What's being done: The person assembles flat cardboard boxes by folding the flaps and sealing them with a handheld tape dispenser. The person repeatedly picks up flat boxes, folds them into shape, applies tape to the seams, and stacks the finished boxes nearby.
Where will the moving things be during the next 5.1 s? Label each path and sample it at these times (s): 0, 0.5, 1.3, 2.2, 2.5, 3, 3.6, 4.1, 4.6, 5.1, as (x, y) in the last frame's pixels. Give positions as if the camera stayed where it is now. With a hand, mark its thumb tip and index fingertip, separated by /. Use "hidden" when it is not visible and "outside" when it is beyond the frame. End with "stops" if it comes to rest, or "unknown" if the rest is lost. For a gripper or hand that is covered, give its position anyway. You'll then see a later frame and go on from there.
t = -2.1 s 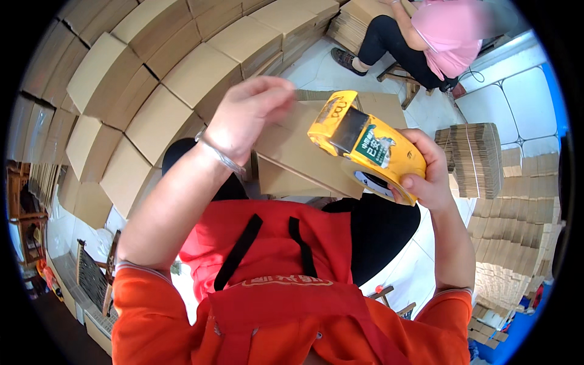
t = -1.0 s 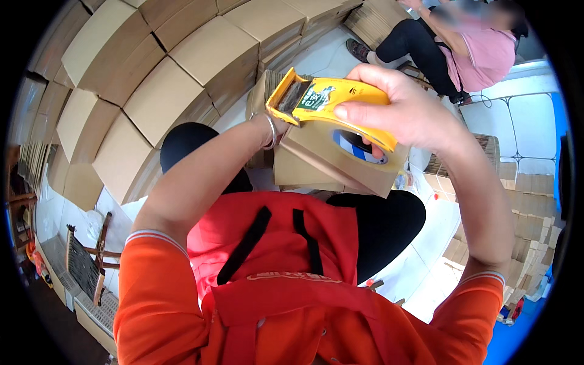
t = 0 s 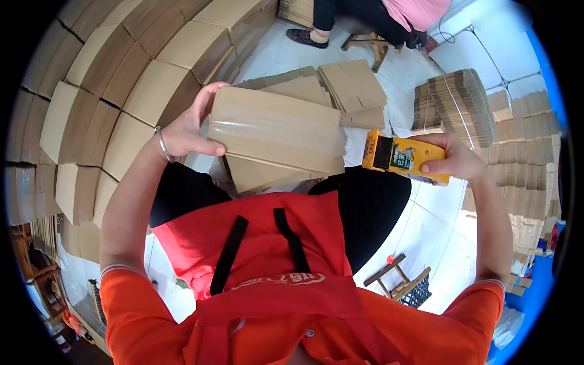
yellow tape dispenser: (403, 157) (358, 151) (384, 135) (313, 117) (320, 128) (371, 153) (367, 105) (358, 113) (344, 104) (354, 124)
brown cardboard box: (276, 130) (275, 133) (257, 132) (62, 191) stops
brown cardboard box: (265, 173) (265, 173) (265, 173) (265, 173) (265, 173) (278, 133) (309, 142) (302, 151) (275, 163) (285, 149)
left hand: (224, 154)/(230, 85) (265, 177)/(297, 123) (306, 176)/(341, 125) (75, 211)/(52, 205) (99, 168)/(67, 157) (247, 137)/(235, 103) (272, 175)/(260, 169) (269, 202)/(251, 196) (237, 157)/(219, 168) (273, 171)/(213, 108)
right hand: (416, 168)/(404, 142) (357, 159)/(353, 147) (380, 151)/(387, 129) (322, 124)/(319, 105) (333, 113)/(330, 111) (409, 149)/(394, 132) (354, 107)/(350, 100) (352, 106)/(343, 99) (333, 150)/(332, 122) (332, 147)/(335, 138)

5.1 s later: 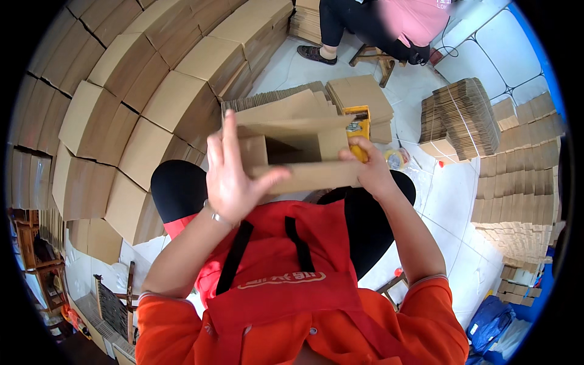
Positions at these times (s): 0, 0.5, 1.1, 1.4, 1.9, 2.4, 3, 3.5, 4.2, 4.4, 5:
yellow tape dispenser: (359, 132) (345, 134) (376, 101) (327, 119) (334, 129) (249, 119) (253, 118) (284, 122) (363, 153) (367, 156) (401, 125)
brown cardboard box: (294, 153) (290, 136) (292, 140) (288, 144) (293, 157) (293, 157) (290, 152) (289, 132) (290, 133) (278, 139) (302, 129)
left hand: (282, 173)/(230, 112) (262, 121)/(241, 116) (278, 126)/(248, 106) (277, 135)/(255, 109) (279, 116)/(292, 119) (216, 127)/(218, 134) (247, 169)/(254, 136) (249, 164)/(253, 107) (291, 182)/(330, 139) (322, 185)/(346, 169) (284, 167)/(314, 92)
right hand: (338, 153)/(341, 146) (339, 122)/(335, 128) (383, 108)/(388, 86) (351, 125)/(339, 104) (371, 148)/(349, 109) (249, 117)/(260, 111) (249, 115)/(263, 110) (292, 127)/(298, 116) (367, 157)/(362, 148) (363, 162)/(365, 154) (407, 129)/(406, 120)

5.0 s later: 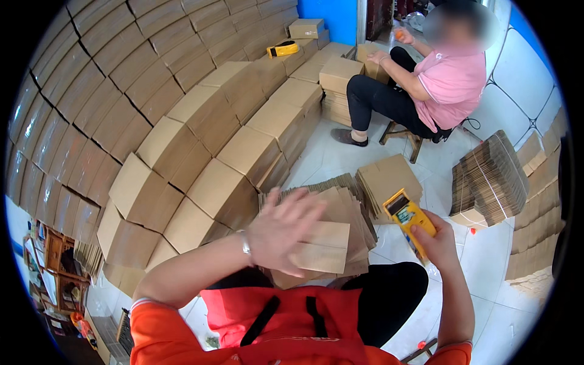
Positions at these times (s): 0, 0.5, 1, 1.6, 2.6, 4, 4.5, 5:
yellow tape dispenser: (410, 222) (378, 204) (382, 206) (394, 220) (405, 220) (407, 220) (394, 211) (391, 206)
brown cardboard box: (308, 246) (235, 60) (223, 71) stops
brown cardboard box: (333, 208) (333, 208) (333, 208) (307, 230) (313, 248) (339, 214) stops
left hand: (299, 269)/(324, 208) (221, 93)/(203, 59) (216, 85)/(210, 56) (254, 249)/(231, 253) (245, 243)/(263, 244) (266, 195)/(279, 201) (284, 213)/(281, 220) (276, 203)/(271, 207)
right hand: (413, 227)/(416, 214) (396, 204)/(390, 203) (400, 204)/(395, 203) (422, 220)/(409, 218) (432, 220)/(419, 220) (433, 217)/(421, 217) (417, 205)/(406, 206) (417, 198)/(403, 197)

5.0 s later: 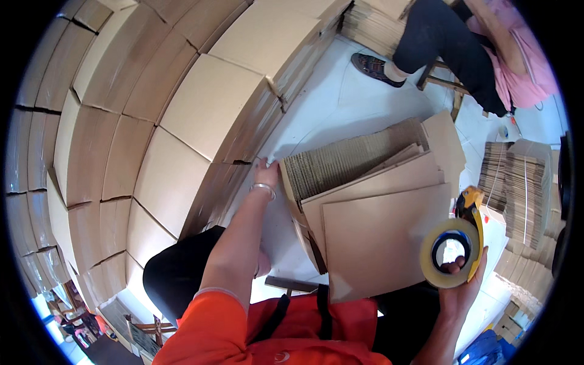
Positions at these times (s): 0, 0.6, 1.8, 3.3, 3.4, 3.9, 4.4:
yellow tape dispenser: (454, 242) (457, 250) (458, 317) (456, 272) (457, 270) (468, 286) (465, 256)
brown cardboard box: (383, 242) (383, 242) (383, 242) (392, 243) (388, 238) (429, 288) (406, 283)
left hand: (273, 160)/(265, 161) (309, 233)/(296, 209) unknown
right hand: (487, 249)/(474, 244) (483, 258)/(473, 255) (466, 331)/(465, 318) (477, 280)/(470, 270) (478, 280)/(471, 269) (476, 289)/(479, 265) (476, 250)/(472, 223)

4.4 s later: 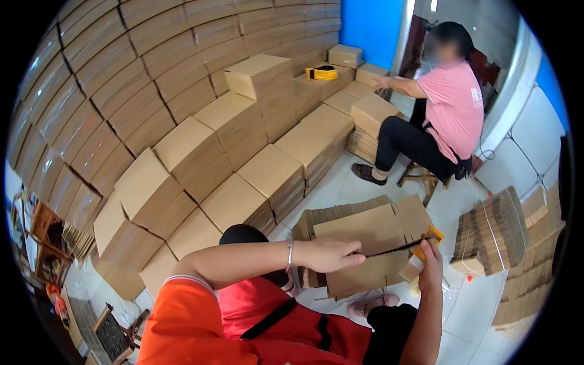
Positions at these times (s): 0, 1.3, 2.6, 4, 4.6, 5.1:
yellow tape dispenser: (421, 255) (412, 248) (356, 224) (428, 290) (414, 283) (431, 272)
brown cardboard box: (374, 257) (364, 247) (354, 251) (365, 243) (361, 230) (354, 233)
left hand: (362, 260)/(352, 257) (357, 223)/(357, 207) (317, 197)/(319, 200) (328, 240)/(349, 199) (369, 284)/(380, 278) (321, 242)/(342, 197)
right hand: (423, 242)/(421, 235) (399, 250)/(406, 244) (359, 216)/(368, 213) (435, 294)/(437, 282) (410, 287)/(417, 278) (452, 268)/(443, 270)

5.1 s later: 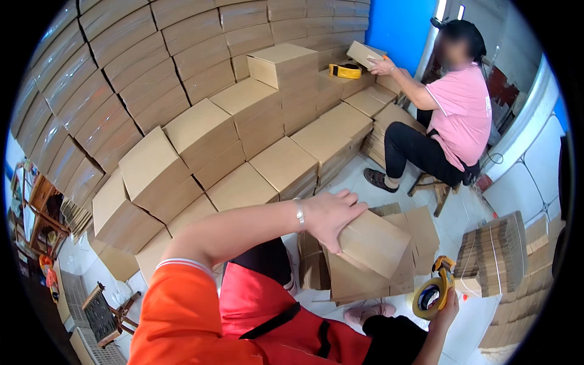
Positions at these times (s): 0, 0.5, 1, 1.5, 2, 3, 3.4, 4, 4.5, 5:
yellow tape dispenser: (434, 289) (432, 291) (432, 286) (435, 293) (436, 271) (416, 267) (440, 260) (422, 256) (417, 260) (444, 262)
brown cardboard box: (370, 242) (239, 83) stops
brown cardboard box: (358, 281) (358, 281) (385, 251) (396, 263) (405, 279) (388, 250) (384, 250) (380, 251) (380, 256) (380, 248)
left hand: (333, 246)/(361, 202) (238, 109)/(232, 76) (350, 257)/(350, 221) (358, 250)/(354, 234) (365, 291)/(353, 281) (382, 238)/(390, 196) (377, 228)/(379, 210) (376, 223)/(385, 202) (393, 228)/(396, 229) (370, 241)/(372, 200)
right hand: (455, 287)/(446, 288) (451, 288)/(443, 288) (451, 287)/(443, 284) (443, 291)/(446, 279) (428, 266)/(429, 259) (417, 257)/(408, 258) (442, 257)/(450, 250) (435, 274)/(434, 256) (430, 277)/(430, 254) (458, 268)/(464, 246)

